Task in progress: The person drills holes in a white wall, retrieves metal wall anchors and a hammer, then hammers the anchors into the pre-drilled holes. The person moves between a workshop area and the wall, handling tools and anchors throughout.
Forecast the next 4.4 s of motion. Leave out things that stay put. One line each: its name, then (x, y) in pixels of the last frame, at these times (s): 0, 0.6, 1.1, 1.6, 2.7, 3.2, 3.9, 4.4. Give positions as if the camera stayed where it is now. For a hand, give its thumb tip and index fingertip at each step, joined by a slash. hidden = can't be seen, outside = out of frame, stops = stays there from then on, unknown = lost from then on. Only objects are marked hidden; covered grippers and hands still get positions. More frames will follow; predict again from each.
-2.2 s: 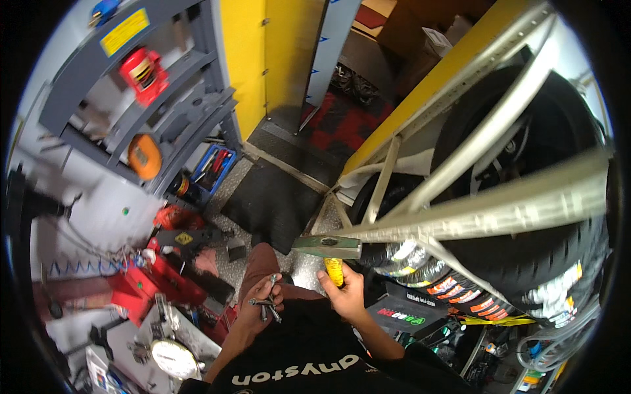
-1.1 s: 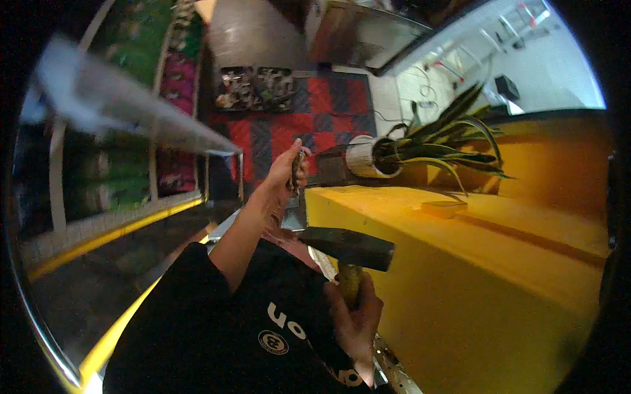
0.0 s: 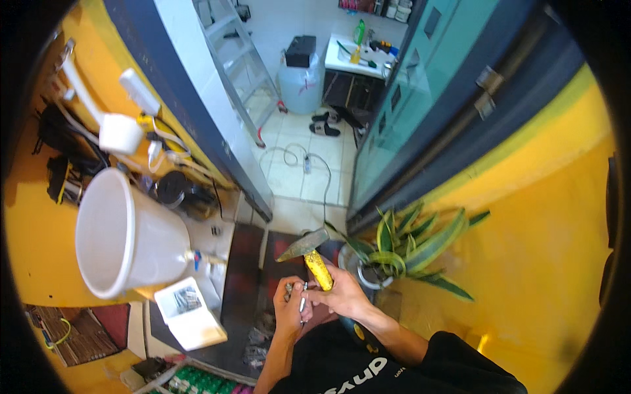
hammer with yellow handle: (317, 268) (362, 90) (298, 5) outside outside outside outside outside
bunch of metal wall anchors: (298, 295) (271, 112) (236, 13) outside outside outside outside outside
left hand: (299, 283)/(301, 283) (261, 103)/(270, 100) (247, 10)/(247, 14) outside outside outside outside outside
right hand: (305, 295)/(311, 280) (348, 94)/(354, 94) (284, 9)/(294, 9) outside outside outside outside outside

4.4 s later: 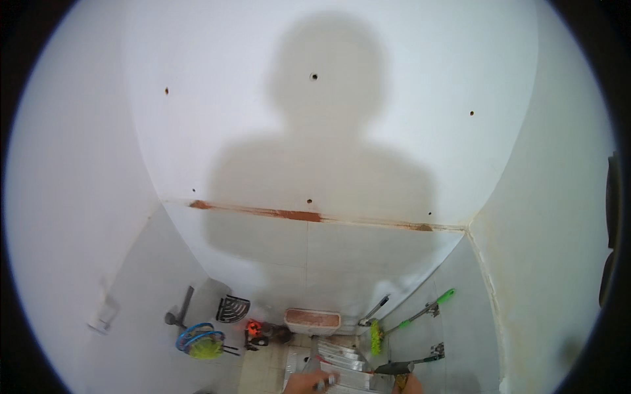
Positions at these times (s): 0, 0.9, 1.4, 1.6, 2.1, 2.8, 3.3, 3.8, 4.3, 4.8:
hammer with yellow handle: (400, 376) (403, 382) (385, 382) (385, 357) (390, 359) (381, 149) (358, 115) (332, 113) (338, 109) (323, 95)
bunch of metal wall anchors: (323, 383) (332, 146) (267, 321) (264, 193) (304, 110) (310, 111) (312, 110) (316, 112) (317, 112) (320, 106)
metal wall anchor: hidden hidden (291, 305) (281, 161) (318, 77) stops
left hand: (330, 383)/(333, 375) (355, 139)/(356, 147) (290, 315)/(292, 313) (286, 180)/(282, 173) (313, 99)/(314, 86) (309, 99)/(314, 85) (312, 99)/(314, 85) stops
right hand: (399, 382)/(403, 376) (392, 384)/(400, 378) (373, 391)/(384, 380) (373, 367)/(383, 357) (376, 371)/(389, 361) (363, 199)/(374, 177) (349, 170)/(361, 148) (335, 154)/(344, 144) (336, 150)/(342, 138) (339, 144)/(347, 128)

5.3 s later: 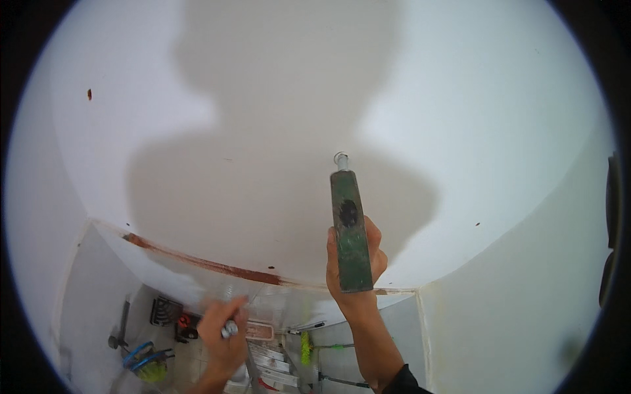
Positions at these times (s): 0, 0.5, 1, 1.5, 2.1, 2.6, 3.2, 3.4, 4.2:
hammer with yellow handle: (351, 238) (382, 314) (284, 386) outside outside outside outside outside hidden
bunch of metal wall anchors: (229, 329) (236, 387) (249, 390) outside outside outside outside outside outside
left hand: (240, 314)/(241, 300) (249, 377)/(251, 373) (251, 389)/(257, 378) outside outside unknown
right hand: (334, 234)/(340, 233) (354, 277)/(377, 262) (277, 392)/(282, 370) outside outside (327, 372)/(331, 366) (339, 153)/(356, 162) (361, 155)/(352, 156) (347, 163)/(346, 154)

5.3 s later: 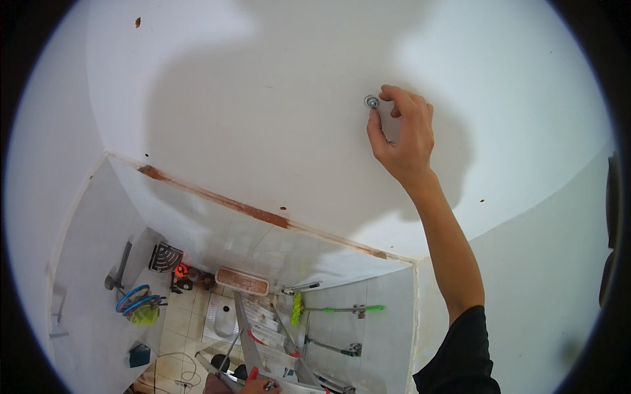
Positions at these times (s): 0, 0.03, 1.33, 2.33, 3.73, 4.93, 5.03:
bunch of metal wall anchors: (269, 386) (269, 385) (271, 385) hidden (283, 298) (316, 112) (331, 124)
left hand: (279, 389)/(274, 385) (278, 389)/(274, 384) (277, 389)/(274, 385) (281, 389)/(276, 383) (302, 293)/(301, 303) (337, 96)/(343, 87) (348, 104)/(355, 97)
right hand: (371, 108)/(381, 89) (370, 109)/(382, 90) (375, 108)/(379, 97) (370, 112)/(380, 97) (368, 109)/(373, 104) (330, 217)/(324, 203) (349, 198)/(342, 184)

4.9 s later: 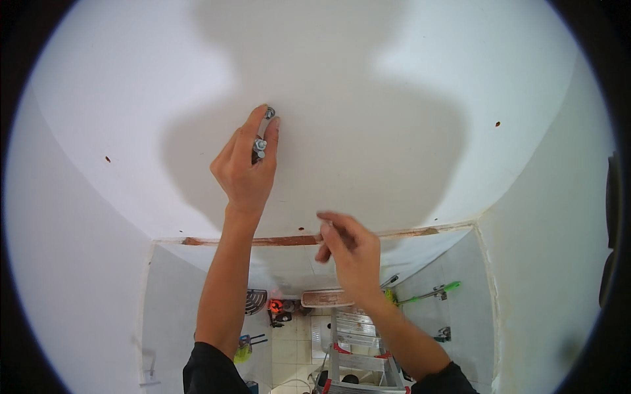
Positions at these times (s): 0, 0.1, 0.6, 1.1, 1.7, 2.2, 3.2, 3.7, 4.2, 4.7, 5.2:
bunch of metal wall anchors: (259, 148) (280, 148) (275, 138) (274, 128) (270, 122) (265, 117) (268, 128) (260, 137) outside outside outside
left hand: (272, 123)/(267, 114) (288, 121)/(284, 113) (279, 119)/(278, 111) (265, 124)/(273, 107) (261, 117)/(271, 99) (273, 119)/(275, 100) (270, 124)/(280, 105) (276, 129)/(276, 120) outside outside outside
right hand: (325, 228)/(319, 216) (331, 205)/(325, 193) (336, 305)/(332, 298) (334, 342)/(329, 337) (355, 342)/(350, 337) (326, 188)/(310, 192) (289, 124)/(283, 121) (291, 127)/(287, 125) outside (359, 392)/(358, 387) (370, 393)/(364, 387)

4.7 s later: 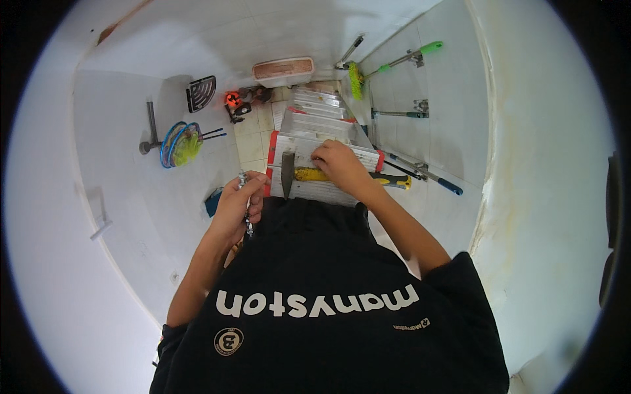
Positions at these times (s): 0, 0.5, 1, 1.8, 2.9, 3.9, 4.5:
bunch of metal wall anchors: (246, 202) (252, 213) (295, 198) hidden hidden (278, 203) (305, 184)
left hand: (263, 177)/(265, 183) (259, 186)/(265, 187) (297, 170)/(308, 190) unknown
right hand: (316, 161)/(315, 155) (331, 163)/(322, 153) (342, 171)/(341, 165) (331, 143)/(332, 137) (343, 136)/(342, 130) (335, 165)/(341, 162) (317, 196)/(323, 174)

